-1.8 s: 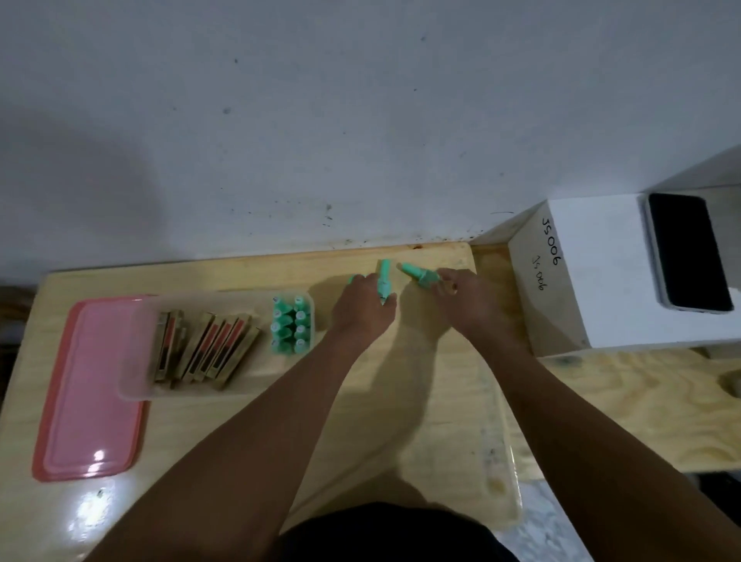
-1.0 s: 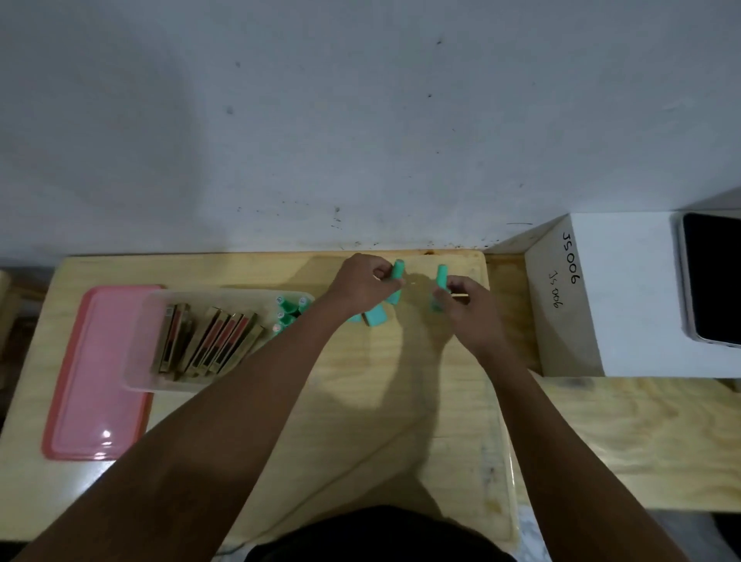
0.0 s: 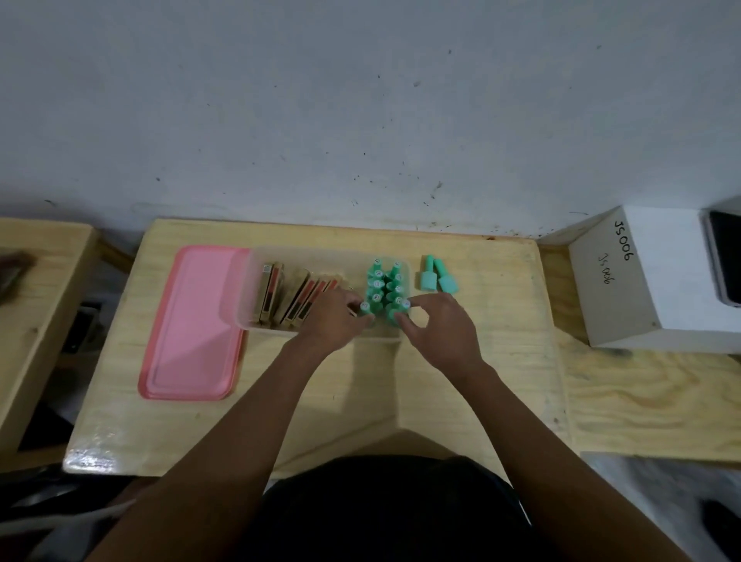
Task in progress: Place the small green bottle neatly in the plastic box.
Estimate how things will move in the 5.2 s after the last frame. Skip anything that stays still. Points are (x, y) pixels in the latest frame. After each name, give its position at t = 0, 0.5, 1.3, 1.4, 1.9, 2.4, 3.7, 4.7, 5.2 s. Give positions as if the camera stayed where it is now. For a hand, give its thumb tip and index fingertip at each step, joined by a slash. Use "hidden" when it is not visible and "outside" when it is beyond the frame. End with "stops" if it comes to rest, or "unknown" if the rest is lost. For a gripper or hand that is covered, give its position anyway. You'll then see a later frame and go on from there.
small green bottle: (428, 276) (428, 276) (428, 276) (428, 276) (428, 276) (428, 276) (453, 261) (381, 300) (374, 318)
small green bottle: (446, 278) (446, 278) (446, 278) (446, 278) (446, 278) (446, 278) (502, 266) (419, 303) (400, 317)
left hand: (374, 316)/(369, 308) (380, 323)/(380, 315) (379, 319)/(379, 313) (379, 320)/(379, 313) (380, 321)/(377, 317) (395, 291)/(382, 278) (460, 272)/(446, 254) (386, 294)/(388, 284) (372, 327)/(376, 324)
right hand: (398, 313)/(407, 305) (397, 322)/(402, 312) (398, 316)/(402, 310) (399, 316)/(401, 311) (398, 317)/(401, 308) (475, 290)/(477, 286) (493, 266)/(490, 267) (419, 298)/(417, 294) (397, 318)/(400, 301)

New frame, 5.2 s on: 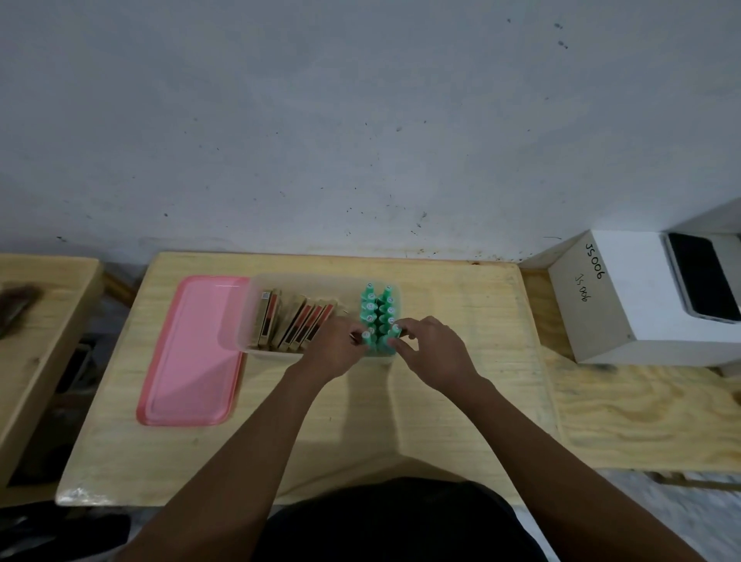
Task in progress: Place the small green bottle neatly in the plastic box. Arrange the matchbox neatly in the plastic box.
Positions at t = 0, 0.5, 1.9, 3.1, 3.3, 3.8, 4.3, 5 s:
small green bottle: (393, 335) (388, 343) (385, 349) (383, 350) (382, 350) (389, 351) stops
left hand: (366, 346)/(370, 344) (373, 353)/(371, 343) (374, 348)/(370, 336) (371, 348)/(368, 338) (369, 347)/(366, 334) (239, 317)/(234, 312) (241, 317)/(246, 319) (240, 318)/(248, 318)
right hand: (390, 336)/(392, 321) (387, 343)/(390, 332) (390, 343)/(392, 342) (388, 339)/(396, 344) (387, 335)/(391, 336) (308, 329)/(307, 333) (267, 325)/(266, 324) (249, 347)/(270, 291)

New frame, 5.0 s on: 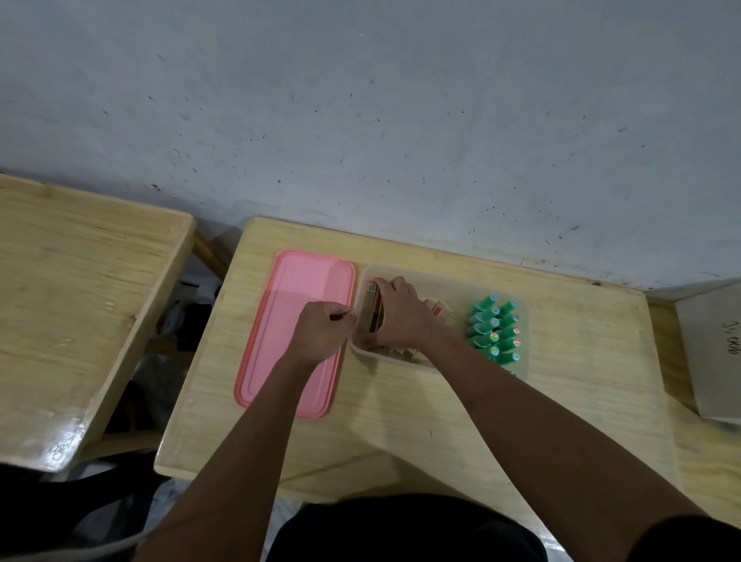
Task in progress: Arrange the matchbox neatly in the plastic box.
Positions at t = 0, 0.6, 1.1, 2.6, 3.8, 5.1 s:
right hand: (355, 344)/(375, 282) (363, 305)/(377, 284) (374, 288)/(377, 299) (391, 290)/(380, 286) (379, 282)/(384, 278) (379, 311)/(380, 325)

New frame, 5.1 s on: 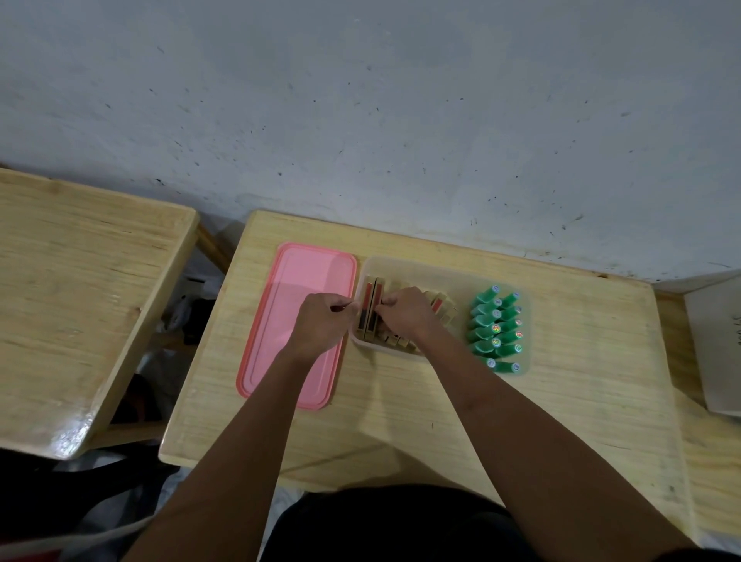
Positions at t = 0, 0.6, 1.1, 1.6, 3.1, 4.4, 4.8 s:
slim gold matchbox: hidden (394, 325) (388, 306) (385, 310) stops
right hand: (380, 303)/(381, 318) (388, 302)/(404, 316) (382, 300)/(398, 307) (389, 308)/(386, 305) (385, 303)/(390, 299) (419, 312)/(427, 298) (418, 311)/(423, 310)

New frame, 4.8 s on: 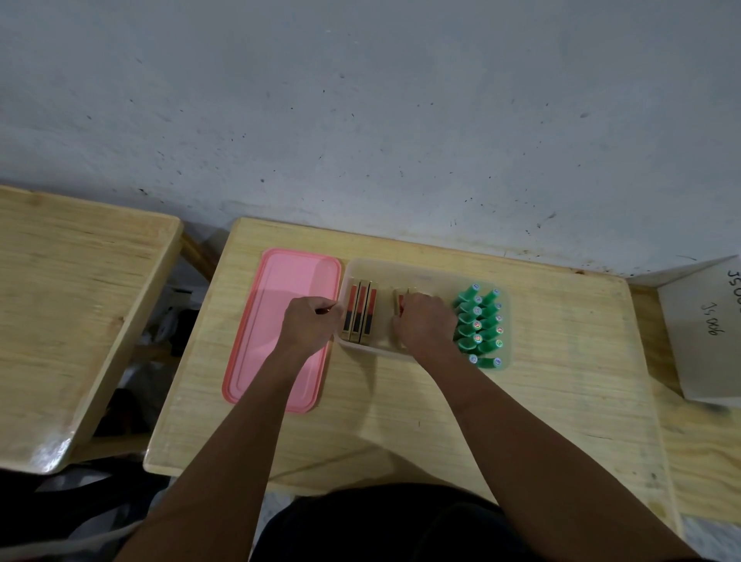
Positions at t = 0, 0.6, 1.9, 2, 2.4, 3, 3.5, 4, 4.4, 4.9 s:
slim gold matchbox: (401, 313) (378, 315) stops
slim gold matchbox: hidden (415, 300) hidden hidden hidden (398, 318) (387, 316) stops
right hand: (402, 311)/(407, 310) (381, 315)/(383, 305) (384, 305)/(381, 304) (385, 306)/(380, 307) (423, 320)/(426, 311) (416, 298)/(421, 291) (389, 313)/(393, 310) stops

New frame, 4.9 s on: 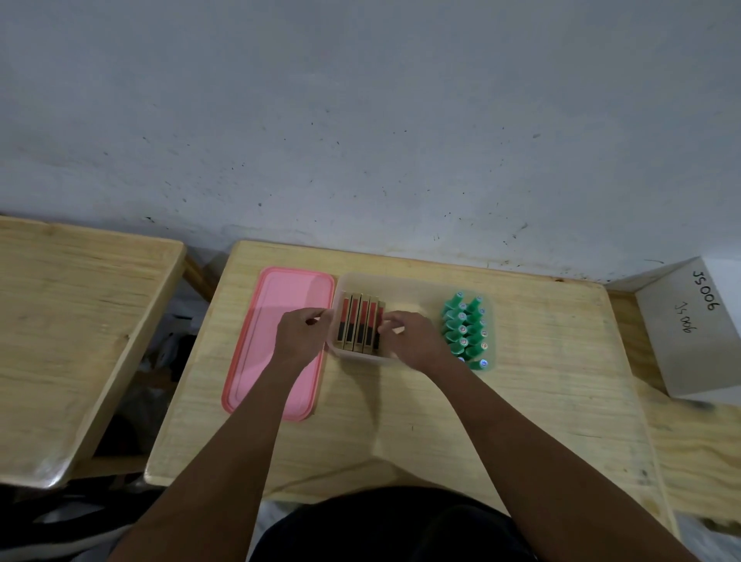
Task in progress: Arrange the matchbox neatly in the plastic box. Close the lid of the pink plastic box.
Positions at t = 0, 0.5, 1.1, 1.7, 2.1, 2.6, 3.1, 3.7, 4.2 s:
pink plastic lid: (279, 342) (287, 340) (274, 326) (296, 269) (342, 271) (407, 295) (413, 321) stops
clear plastic box: (411, 323) (412, 353) (412, 353) (412, 353) (412, 353) (412, 353) (412, 353) (412, 353) hidden
left hand: (330, 312)/(331, 313) (231, 360)/(229, 362) (239, 347)/(240, 355) (265, 320)/(251, 321) (313, 326)/(312, 318) (322, 311)/(324, 307) (336, 316)/(337, 332) (346, 317)/(342, 277) (374, 312)/(354, 278)
right hand: (381, 326)/(381, 317) (288, 371)/(284, 357) (259, 423)/(279, 360) (327, 244)/(326, 243) (415, 248)/(411, 247) (490, 308)/(491, 302) (500, 328)/(497, 329) (482, 318)/(485, 293) (466, 310)/(475, 292)

